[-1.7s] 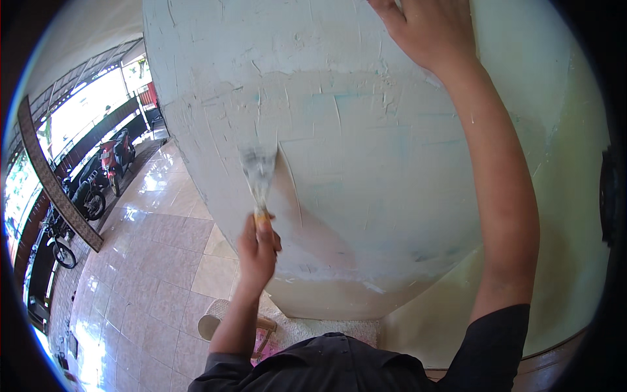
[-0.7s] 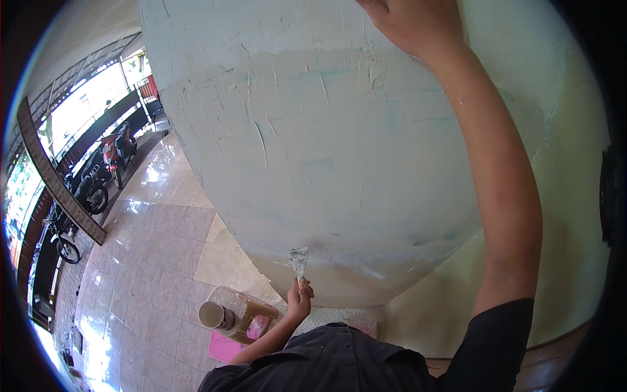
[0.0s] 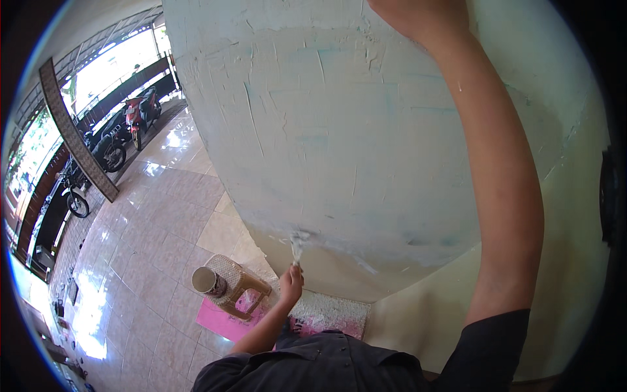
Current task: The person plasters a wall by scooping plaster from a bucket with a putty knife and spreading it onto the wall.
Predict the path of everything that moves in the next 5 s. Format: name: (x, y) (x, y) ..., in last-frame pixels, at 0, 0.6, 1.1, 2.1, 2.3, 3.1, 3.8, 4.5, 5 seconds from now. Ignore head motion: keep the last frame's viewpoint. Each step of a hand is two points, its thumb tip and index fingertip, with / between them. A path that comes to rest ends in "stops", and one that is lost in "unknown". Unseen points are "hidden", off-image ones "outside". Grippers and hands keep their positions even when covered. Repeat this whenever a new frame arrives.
putty knife with yellow handle: (297, 253) (277, 203) (251, 126) (266, 218) (262, 249) (251, 225) (271, 257) (291, 269) (284, 262)
left hand: (293, 266)/(299, 274) (275, 219)/(283, 224) (241, 152)/(259, 167) (263, 230)/(268, 233) (259, 259)/(267, 263) (246, 239)/(258, 245) (265, 268)/(271, 275) (286, 276)/(290, 280) (282, 273)/(284, 277)

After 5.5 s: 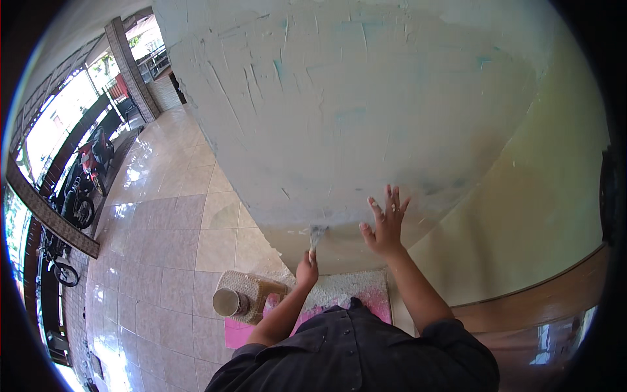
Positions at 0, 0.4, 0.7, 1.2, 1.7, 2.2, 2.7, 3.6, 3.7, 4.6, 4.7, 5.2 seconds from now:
putty knife with yellow handle: (315, 243) (295, 220) (294, 249) (275, 193) (249, 160) (277, 216) (268, 167) (294, 195) (308, 193) (426, 78) (442, 82) (462, 102)
left hand: (313, 253)/(312, 257) (298, 232)/(304, 237) (297, 257)/(301, 261) (278, 209)/(286, 217) (248, 180)/(267, 181) (278, 234)/(286, 233) (274, 187)/(281, 189) (293, 217)/(302, 218) (310, 214)/(313, 216) outside outside outside
right hand: (362, 223)/(370, 198) (354, 235)/(362, 210) unknown

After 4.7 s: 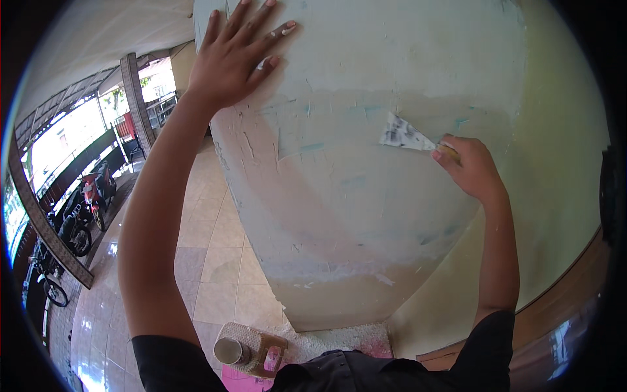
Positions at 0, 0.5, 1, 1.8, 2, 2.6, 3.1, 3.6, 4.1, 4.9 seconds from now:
putty knife with yellow handle: (423, 143) (442, 155) (413, 194) (421, 192) (391, 194) (368, 237) (379, 244) (351, 251) (339, 179) (314, 202)
right hand: (430, 152)/(440, 149) (452, 165)/(463, 170) (412, 208)/(406, 222) (422, 209)/(416, 221) (392, 213)/(390, 224) (367, 251)/(367, 261) (381, 253)/(374, 265) (349, 265)/(344, 274) (343, 199)/(335, 212) (316, 221)/(313, 238)

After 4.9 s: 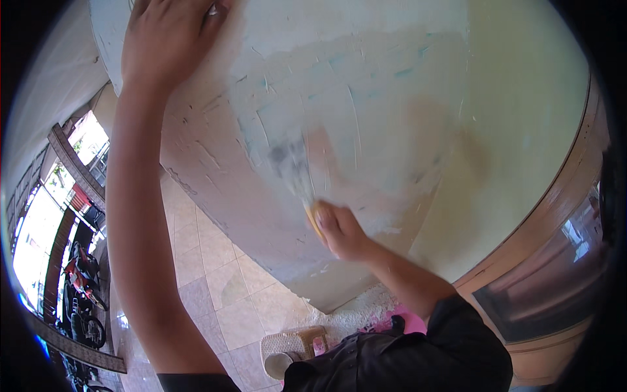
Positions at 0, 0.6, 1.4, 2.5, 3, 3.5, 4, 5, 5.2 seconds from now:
putty knife with yellow handle: (304, 191) (277, 161) (330, 189) (347, 182) (345, 184) (320, 188) (327, 173) (348, 225) (364, 242)
right hand: (316, 211)/(318, 229) (298, 182)/(293, 202) (355, 197)/(358, 182) (363, 194)/(367, 181) (362, 196)/(367, 184) (345, 198)/(348, 182) (352, 191)/(359, 176) (348, 243)/(355, 237) (361, 258)/(367, 251)

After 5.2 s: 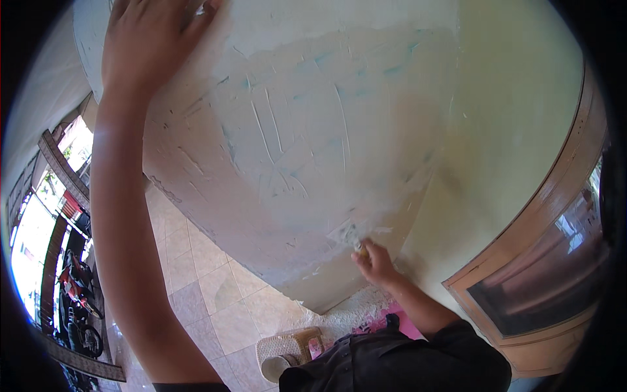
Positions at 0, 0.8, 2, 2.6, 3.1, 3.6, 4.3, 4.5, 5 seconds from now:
putty knife with yellow handle: (355, 243) (404, 175) (383, 144) (382, 164) (372, 184) (351, 200) (340, 222) (320, 216) (351, 186)
left hand: outside outside outside outside (253, 11)/outside (264, 11)/outside (264, 2)/outside (255, 3)/outside (242, 5)/outside
right hand: (352, 259)/(358, 251) (407, 192)/(410, 185) (391, 171)/(394, 154) (389, 183)/(391, 167) (375, 204)/(379, 188) (354, 218)/(357, 202) (345, 245)/(346, 234) (329, 239)/(328, 226) (356, 210)/(358, 197)

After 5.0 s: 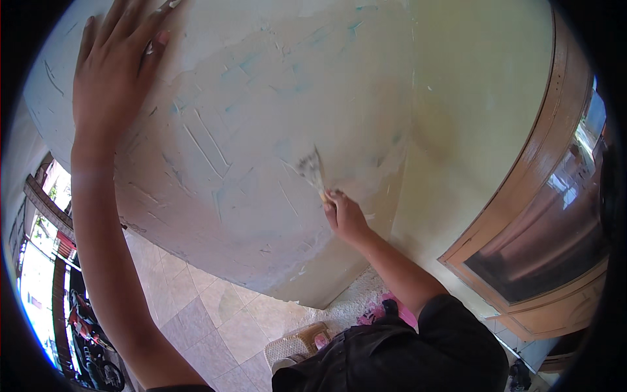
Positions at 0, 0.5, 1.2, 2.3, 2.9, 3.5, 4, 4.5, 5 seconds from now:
putty knife with yellow handle: (316, 182) (376, 194) (379, 156) (387, 176) (398, 153) (395, 159) (382, 137) (366, 93) (370, 45)
left hand: (156, 32)/(161, 1) (158, 35)/(169, 5) outside outside outside outside outside outside unknown
right hand: (326, 206)/(327, 193) (379, 220)/(386, 206) (383, 176)/(385, 163) (394, 190)/(396, 179) (403, 170)/(403, 159) (401, 176)/(401, 165) (386, 157)/(386, 143) (378, 120)/(379, 107) (381, 81)/(385, 66)

